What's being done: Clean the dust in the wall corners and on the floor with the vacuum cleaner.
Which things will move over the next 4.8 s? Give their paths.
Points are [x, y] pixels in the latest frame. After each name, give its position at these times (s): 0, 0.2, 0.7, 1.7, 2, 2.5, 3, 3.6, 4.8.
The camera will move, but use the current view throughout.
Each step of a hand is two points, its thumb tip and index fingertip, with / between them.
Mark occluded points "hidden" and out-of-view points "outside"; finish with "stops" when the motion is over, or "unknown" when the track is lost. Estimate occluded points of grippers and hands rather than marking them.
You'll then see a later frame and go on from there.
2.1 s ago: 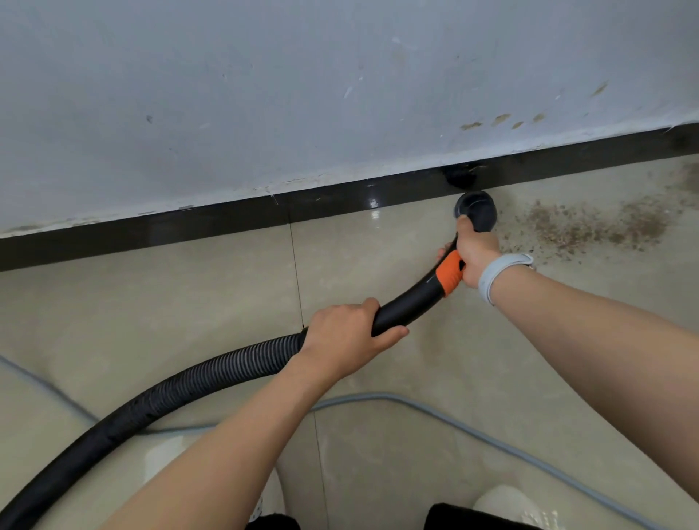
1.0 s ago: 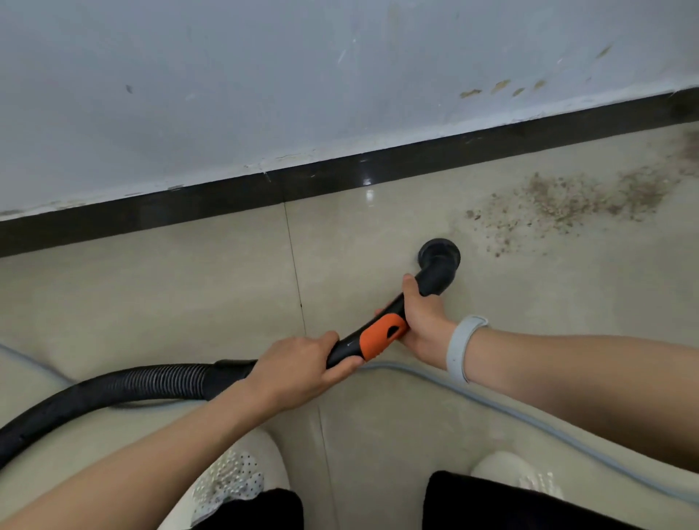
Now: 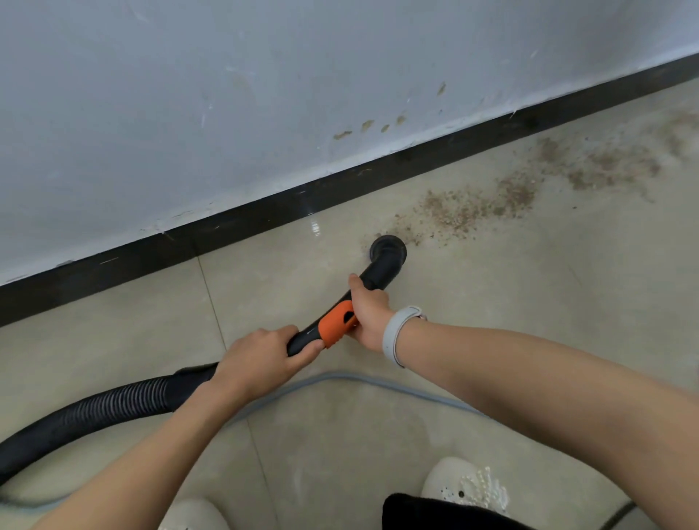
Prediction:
black vacuum hose with orange collar and brush nozzle: [312, 334] [330, 333] [336, 341] [429, 319] [412, 307] [344, 304] [349, 286] [401, 254] [359, 262]
left hand: [320, 340]/[294, 353] [338, 342]/[312, 354] [320, 365]/[290, 363] [411, 342]/[374, 333] [400, 330]/[363, 327] [324, 320]/[293, 341] [332, 303]/[318, 333] [384, 274]/[362, 284] [353, 279]/[336, 304]
right hand: [347, 275]/[348, 293] [363, 273]/[360, 293] [379, 274]/[374, 298] [466, 259]/[455, 274] [445, 240]/[439, 257] [375, 244]/[379, 259] [364, 237]/[369, 246] [421, 204]/[423, 216] [372, 213]/[382, 222]

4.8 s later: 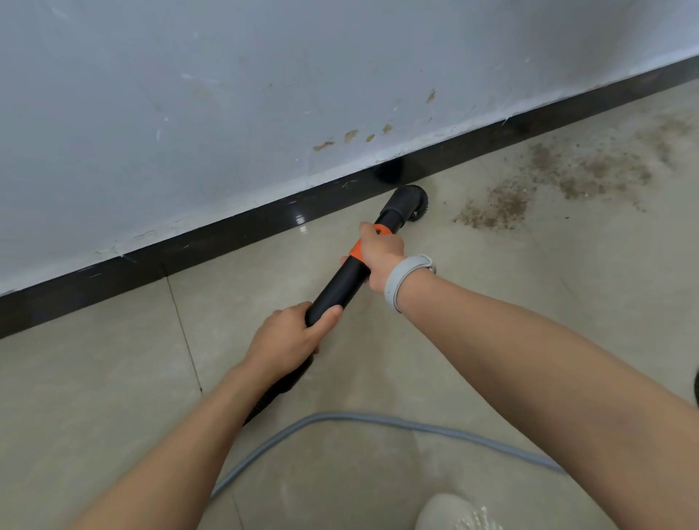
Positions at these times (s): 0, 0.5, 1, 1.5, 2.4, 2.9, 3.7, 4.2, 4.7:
black vacuum hose with orange collar and brush nozzle: [344, 283] [389, 306] [388, 260] [450, 313] [519, 309] [503, 268] [412, 259] [457, 284] [437, 239]
left hand: [337, 304]/[319, 331] [378, 326]/[357, 346] [380, 277]/[357, 294] [438, 318]/[404, 316] [517, 314]/[467, 312] [494, 276]/[455, 285] [407, 274]/[384, 294] [452, 299]/[422, 309] [436, 256]/[403, 269]
right hand: [358, 228]/[368, 238] [413, 254]/[418, 266] [422, 211]/[420, 231] [503, 287]/[485, 300] [559, 284]/[555, 297] [538, 235]/[535, 247] [431, 203]/[431, 221] [484, 234]/[483, 251] [456, 187]/[455, 203]

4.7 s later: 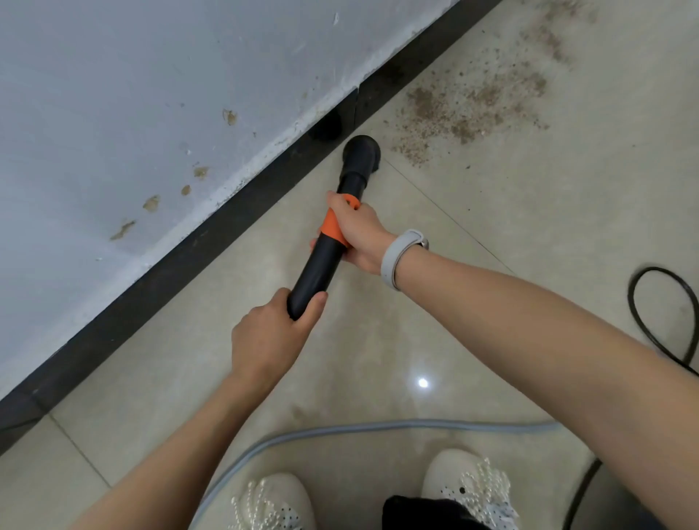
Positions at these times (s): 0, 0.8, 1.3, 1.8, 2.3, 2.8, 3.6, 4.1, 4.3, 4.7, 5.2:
black vacuum hose with orange collar and brush nozzle: [321, 266] [366, 179] [310, 229] [392, 262] [450, 240] [353, 284] [356, 214] [412, 205] [449, 213] [385, 174] [415, 171]
left hand: [320, 293]/[296, 312] [364, 199]/[337, 217] [305, 249]/[300, 281] [384, 282]/[364, 301] [446, 260]/[410, 260] [336, 307]/[309, 311] [350, 238]/[316, 256] [409, 225]/[375, 241] [442, 231]/[405, 238] [386, 193]/[351, 211] [418, 189]/[378, 203]
right hand: [323, 196]/[333, 211] [374, 127]/[379, 135] [322, 164]/[334, 178] [414, 203]/[416, 215] [479, 185]/[477, 203] [389, 231]/[385, 244] [371, 161]/[373, 173] [431, 153]/[432, 166] [473, 161]/[472, 176] [398, 118]/[399, 134] [426, 115]/[428, 131]

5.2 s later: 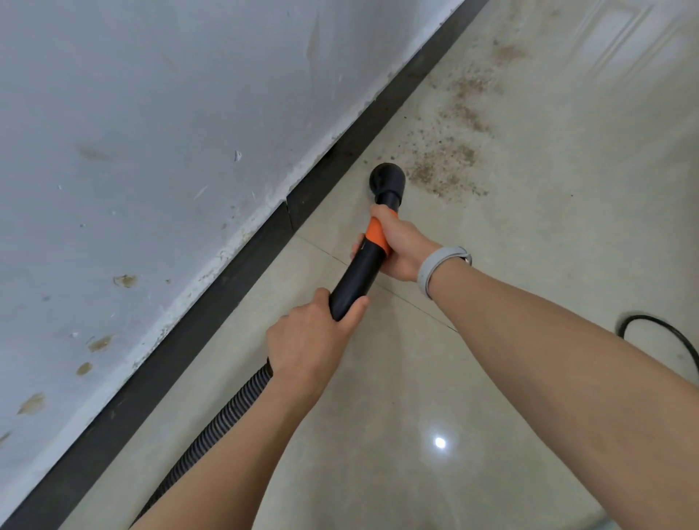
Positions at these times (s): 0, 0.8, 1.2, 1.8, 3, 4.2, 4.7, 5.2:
black vacuum hose with orange collar and brush nozzle: [362, 271] [283, 369] [259, 430] hidden hidden outside outside outside
left hand: [365, 296]/[328, 314] [286, 407]/[258, 423] [249, 483]/[217, 509] unknown
right hand: [361, 212]/[368, 226] [282, 298]/[290, 308] [263, 346]/[273, 361] unknown

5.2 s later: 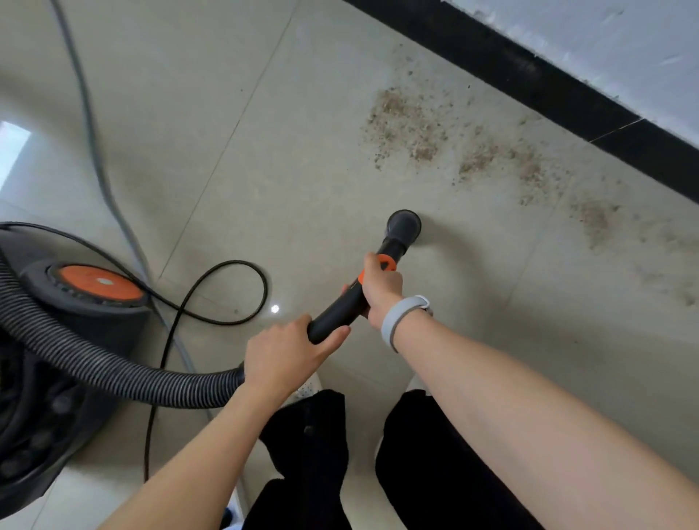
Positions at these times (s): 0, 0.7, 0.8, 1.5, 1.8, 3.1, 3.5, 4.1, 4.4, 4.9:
black vacuum hose with orange collar and brush nozzle: [346, 307] [333, 246] [334, 243] [227, 147] [217, 111] [393, 167] [339, 149] [356, 160] [422, 173] [430, 172]
left hand: [345, 326]/[305, 343] [334, 263]/[316, 282] [335, 259]/[315, 280] [234, 157]/[241, 192] [225, 124]/[229, 160] [385, 178]/[365, 208] [334, 166]/[326, 199] [345, 183]/[336, 205] [396, 206]/[383, 217] [399, 199]/[383, 183]
right hand: [362, 257]/[363, 269] [333, 190]/[349, 201] [334, 187]/[349, 198] [298, 189]/[300, 172] [330, 253]/[314, 202] [419, 124]/[414, 132] [344, 105]/[350, 103] [363, 118]/[368, 125] [440, 129]/[441, 133] [451, 128]/[451, 139]

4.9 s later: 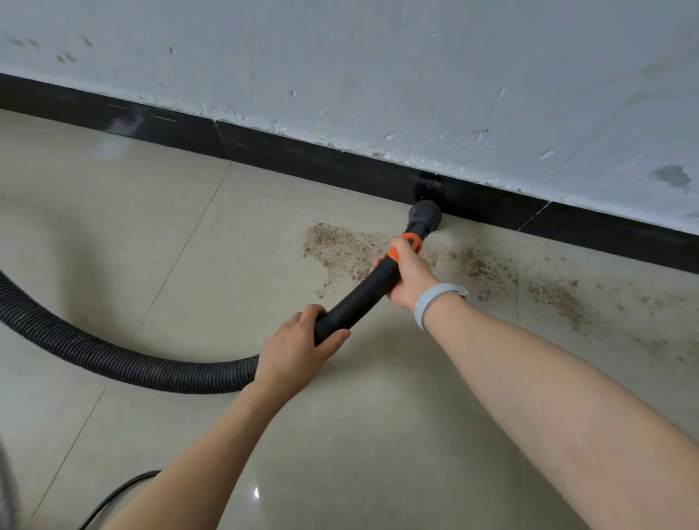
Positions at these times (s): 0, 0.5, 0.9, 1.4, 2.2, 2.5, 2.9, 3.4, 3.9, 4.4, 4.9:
black vacuum hose with orange collar and brush nozzle: [374, 287] [327, 288] [432, 295] [432, 293] [199, 312] [247, 319] [277, 301] [250, 317] [230, 304] [229, 326] [213, 306]
left hand: [345, 324]/[326, 310] [304, 342]/[276, 320] [395, 328]/[375, 291] [396, 328]/[377, 302] [201, 344]/[191, 376] [244, 349]/[232, 380] [272, 331]/[261, 359] [243, 351]/[231, 386] [226, 336]/[222, 367] [224, 364]/[211, 393] [216, 332]/[207, 360]
right hand: [381, 242]/[386, 252] [332, 242]/[336, 249] [451, 255]/[451, 265] [453, 243]/[453, 259] [200, 254]/[213, 271] [257, 263]/[264, 277] [304, 241]/[296, 263] [344, 247]/[341, 253] [343, 268]/[329, 270] [326, 246]/[317, 260] [226, 242]/[230, 263]

